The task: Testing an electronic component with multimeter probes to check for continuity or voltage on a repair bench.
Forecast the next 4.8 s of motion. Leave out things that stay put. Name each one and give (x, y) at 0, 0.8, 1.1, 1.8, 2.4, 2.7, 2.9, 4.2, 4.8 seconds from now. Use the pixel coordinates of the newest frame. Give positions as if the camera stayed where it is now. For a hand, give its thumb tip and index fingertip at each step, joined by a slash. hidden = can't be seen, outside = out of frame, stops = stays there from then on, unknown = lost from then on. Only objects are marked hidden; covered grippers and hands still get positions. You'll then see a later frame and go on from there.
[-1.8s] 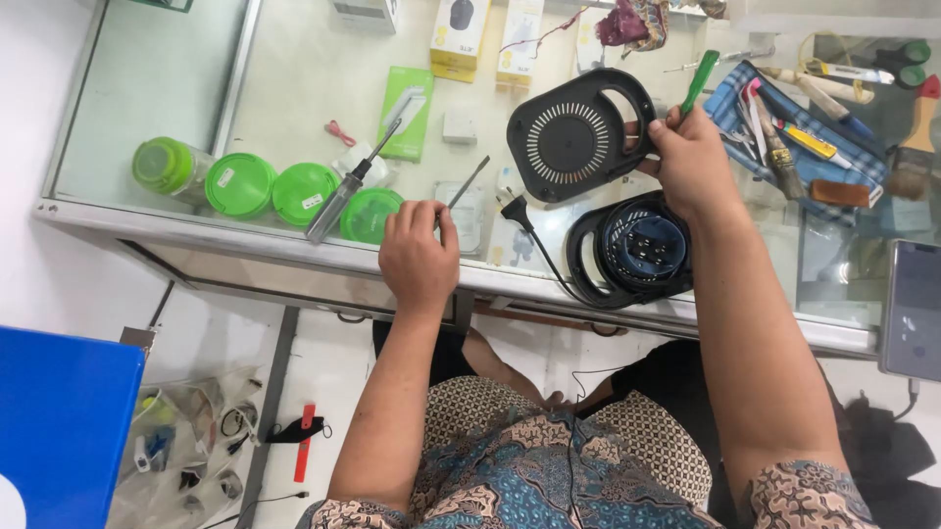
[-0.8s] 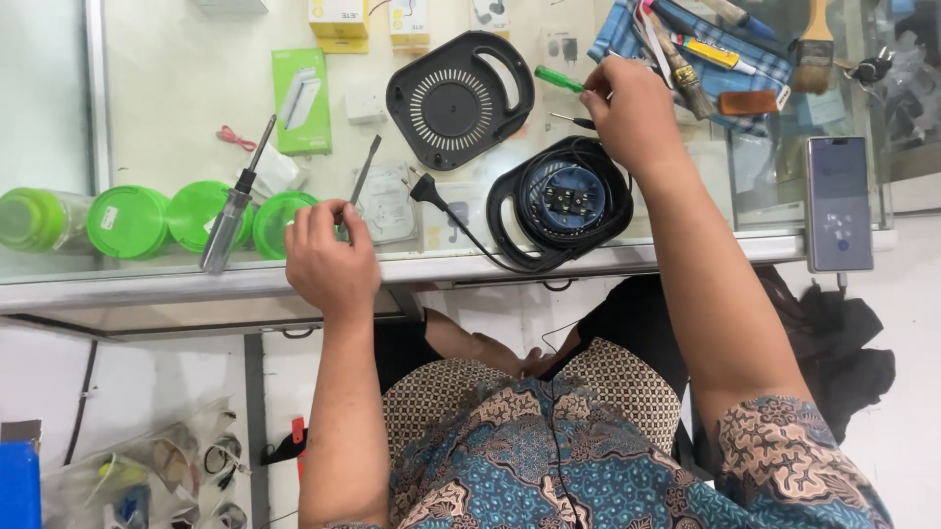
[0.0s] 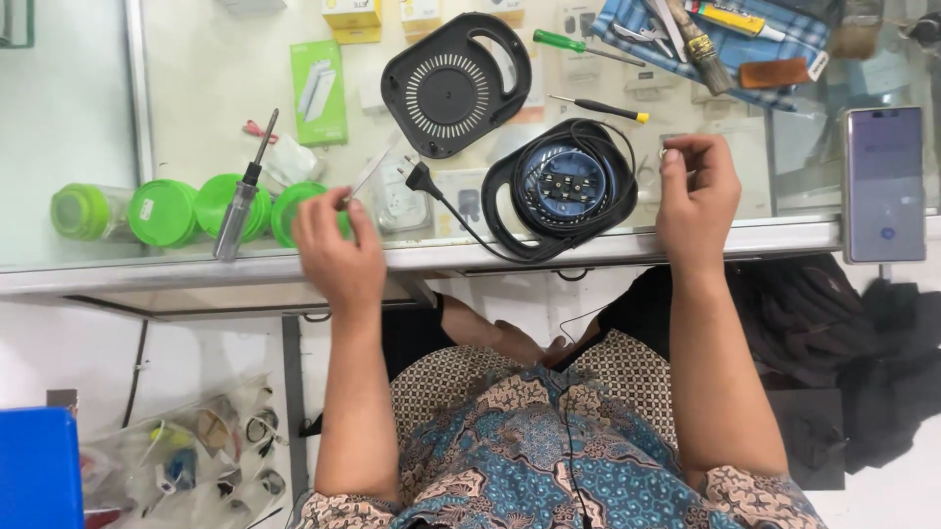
black power cord with plug: (419, 176) (451, 256) (475, 238) (228, 253) (309, 262) (292, 225) (278, 192) (71, 133) (113, 233)
round blue socket hub: (566, 185) (566, 185) (566, 194) (578, 186) (593, 170) (593, 170) (593, 170) (602, 161) (606, 171)
black reel frame with handle: (550, 194) (550, 196) (554, 202) (564, 189) (582, 170) (582, 170) (582, 170) (586, 161) (590, 168)
left hand: (353, 203)/(351, 195) (481, 258)/(485, 250) (499, 234)/(511, 235) (116, 213)/(104, 194) (268, 203)/(259, 196) (311, 196)/(274, 187) (300, 157)/(238, 136) (83, 115)/(98, 129) (55, 173)/(69, 177)
right hand: (677, 149)/(671, 143) (644, 167)/(642, 151) (634, 172)/(638, 156) (644, 168)/(638, 158) (664, 163)/(662, 150) (653, 170)/(657, 140) (636, 186)/(622, 148) (595, 189)/(617, 166) (658, 195)/(649, 147)

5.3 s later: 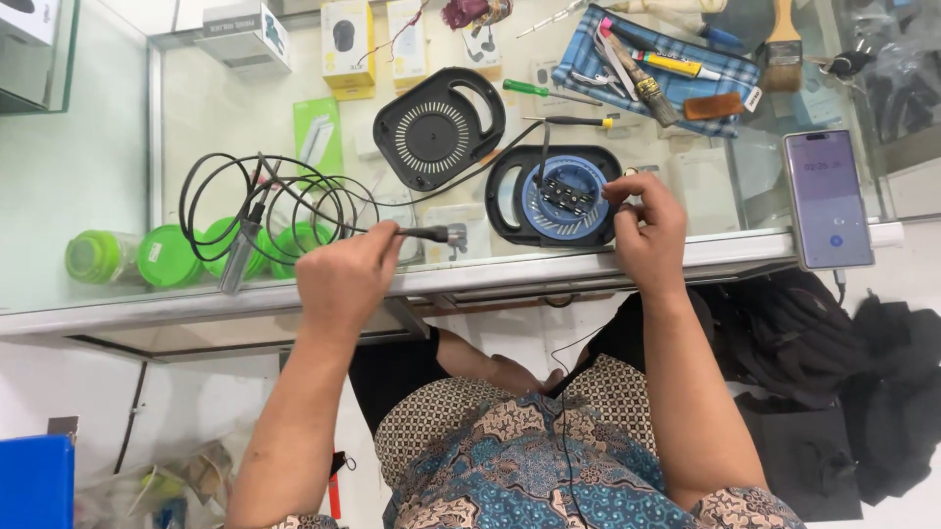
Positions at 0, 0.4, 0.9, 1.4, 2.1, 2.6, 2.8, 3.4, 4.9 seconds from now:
black power cord with plug: (432, 234) (462, 230) (440, 228) stops
cream test probe with yellow wire: (673, 4) (673, 4) (673, 4) (673, 4) (673, 4) (673, 4) (673, 4) outside (393, 329)
blue-tipped test probe with yellow wire: (697, 25) (697, 25) (697, 25) (697, 25) (697, 25) (697, 25) (697, 25) hidden (574, 350)
left hand: (393, 239)/(391, 233) (434, 249)/(426, 241) (419, 230)/(425, 221) (412, 238)/(423, 231) (416, 234)/(426, 234) (411, 240)/(420, 234) (411, 240)/(417, 236) (408, 238)/(415, 238) (434, 311)/(411, 305)
right hand: (629, 207)/(606, 187) (633, 197)/(610, 184) (638, 199)/(614, 188) (896, 521)/outside (696, 423)/(545, 433) (696, 36)/(709, 13) (682, 29)/outside (692, 17)/(687, 6) (567, 336)/(537, 331)

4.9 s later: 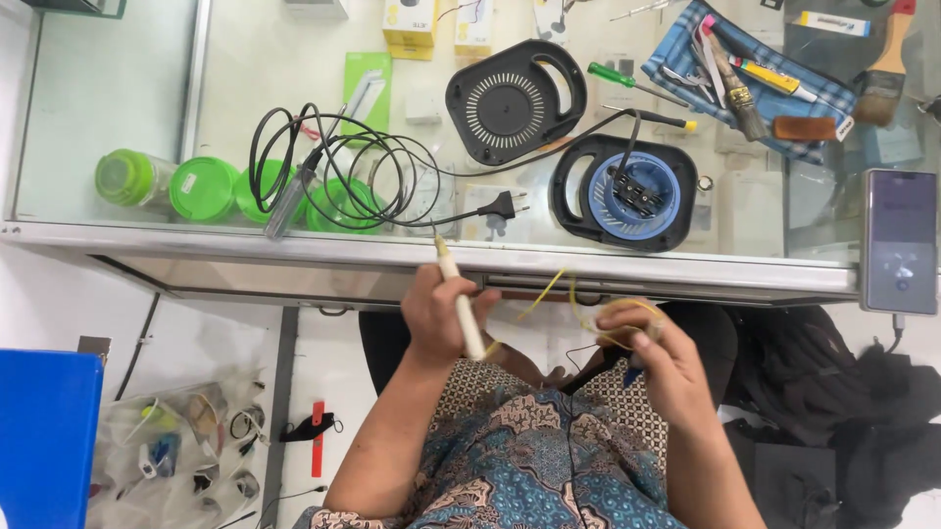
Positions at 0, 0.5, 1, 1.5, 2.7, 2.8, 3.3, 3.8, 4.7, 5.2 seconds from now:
black vented reel cover: (513, 104) (513, 104) (513, 104) (513, 104) (513, 104) (513, 104) (513, 104) (513, 104) (518, 99) (404, 47)
round blue socket hub: (634, 195) (634, 195) (634, 195) (634, 195) (662, 185) (663, 186) (686, 185) stops
black reel frame with handle: (622, 193) (622, 193) (622, 193) (626, 191) (641, 173) (641, 176) (659, 152) (551, 157) (525, 81) (413, 30)
cream test probe with yellow wire: (460, 301) (300, 315) (462, 209) (479, 214) (454, 206) (454, 206) (463, 214) (447, 208) (516, 170) (434, 117)
blue-tipped test probe with yellow wire: (638, 353) (845, 307) (765, 198) (709, 244) (754, 158) (761, 156) (828, 127) (632, 226) (765, 231) (762, 244)
left hand: (492, 290)/(469, 280) (311, 284)/(284, 252) (505, 188)/(506, 167) (503, 184)/(512, 172) (488, 178)/(495, 172) (488, 178)/(494, 170) (494, 183)/(500, 167) (484, 180)/(463, 143) (545, 161)/(543, 129) (435, 99)/(428, 82)
right hand: (634, 338)/(598, 328) (835, 305)/(848, 259) (753, 200)/(765, 188) (657, 243)/(701, 256) (720, 148)/(733, 171) (717, 152)/(739, 175) (767, 113)/(778, 157) (592, 210)/(611, 227) (716, 204)/(735, 236) (716, 215)/(741, 248)

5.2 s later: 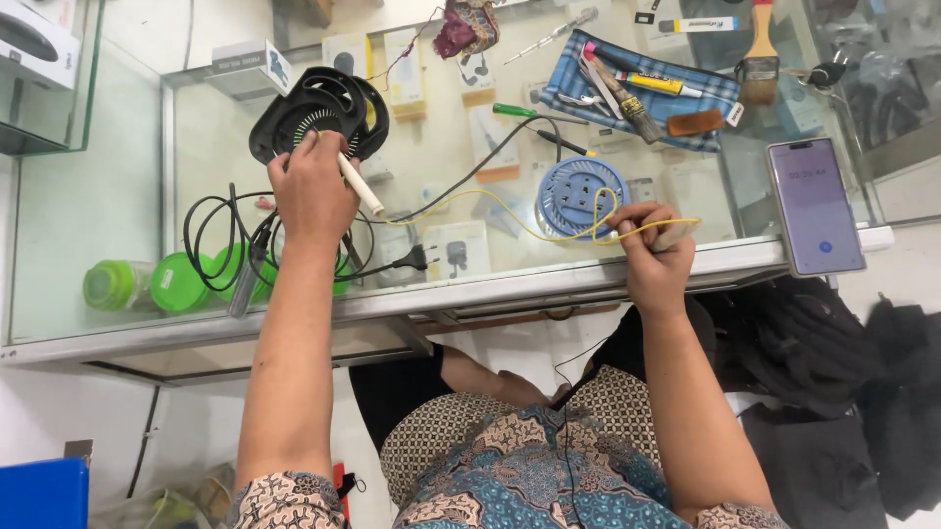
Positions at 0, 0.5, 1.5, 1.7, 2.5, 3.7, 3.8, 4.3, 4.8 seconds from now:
black power cord with plug: (413, 259) (408, 260) (444, 241) stops
cream test probe with yellow wire: (357, 182) (410, 290) (413, 235) (416, 215) (432, 202) stops
blue-tipped test probe with yellow wire: (665, 238) (645, 196) (613, 195) (617, 198) (644, 217) (570, 146) (576, 150) (561, 162) (553, 154)
left hand: (356, 166)/(344, 154) (422, 272)/(415, 253) (457, 229)/(458, 214) (450, 220)/(452, 219) stops
right hand: (621, 220)/(649, 245) (593, 201)/(620, 218) (576, 200)/(594, 211) (586, 194)/(593, 207) (689, 198)/(641, 191) (544, 163)/(544, 169) (552, 167)/(547, 172) (532, 178)/(536, 175) (525, 170)/(528, 165)

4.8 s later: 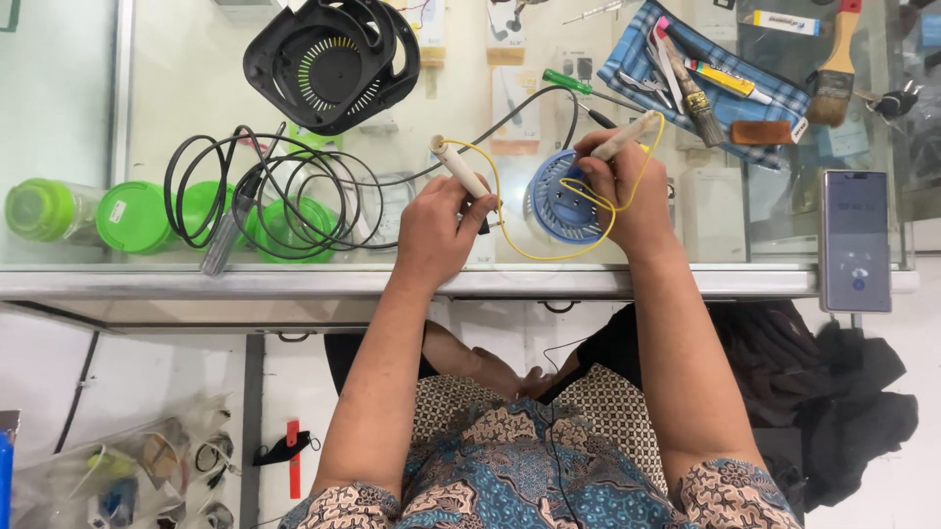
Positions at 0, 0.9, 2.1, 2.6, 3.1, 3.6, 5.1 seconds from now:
blue-tipped test probe with yellow wire: (616, 143) (622, 176) (603, 185) (590, 180) (591, 170) (586, 147) (595, 169)
right hand: (582, 155)/(581, 149) (584, 199)/(577, 173) (579, 208)/(567, 189) (561, 202)/(561, 187) (552, 182)/(559, 177) (555, 173)/(563, 168) (560, 192)/(564, 185)

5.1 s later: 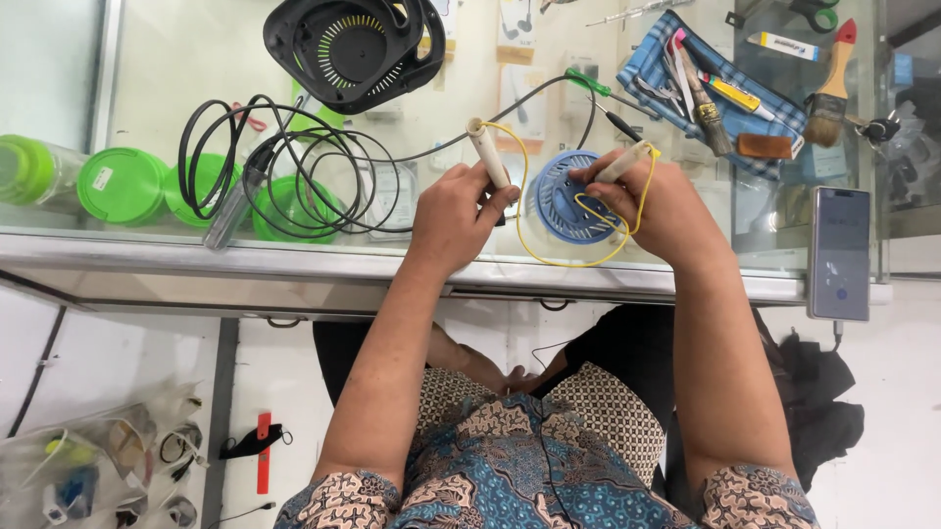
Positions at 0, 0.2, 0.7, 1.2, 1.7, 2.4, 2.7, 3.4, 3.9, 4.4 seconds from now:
cream test probe with yellow wire: (491, 157) (490, 157) (490, 155) (492, 158) (495, 162) (463, 197) (475, 200) (485, 196) (487, 191) (487, 188)
blue-tipped test probe with yellow wire: (617, 166) (619, 168) (594, 191) (664, 183) (669, 184) (676, 193) (671, 195) (660, 191) (637, 180) (611, 158)
left hand: (512, 187)/(498, 193) (511, 188)/(497, 193) (513, 189)/(497, 191) (513, 189)/(499, 193) (520, 192)/(507, 191) (508, 211)/(506, 199) (515, 210)/(504, 205) stops
right hand: (582, 186)/(585, 181) (585, 184)/(584, 179) (573, 202)/(573, 189) (637, 192)/(626, 182) (648, 191)/(627, 183) (657, 204)/(632, 188) (652, 205)/(630, 190) (637, 204)/(623, 189) (605, 189)/(606, 179) (588, 181)/(608, 180)

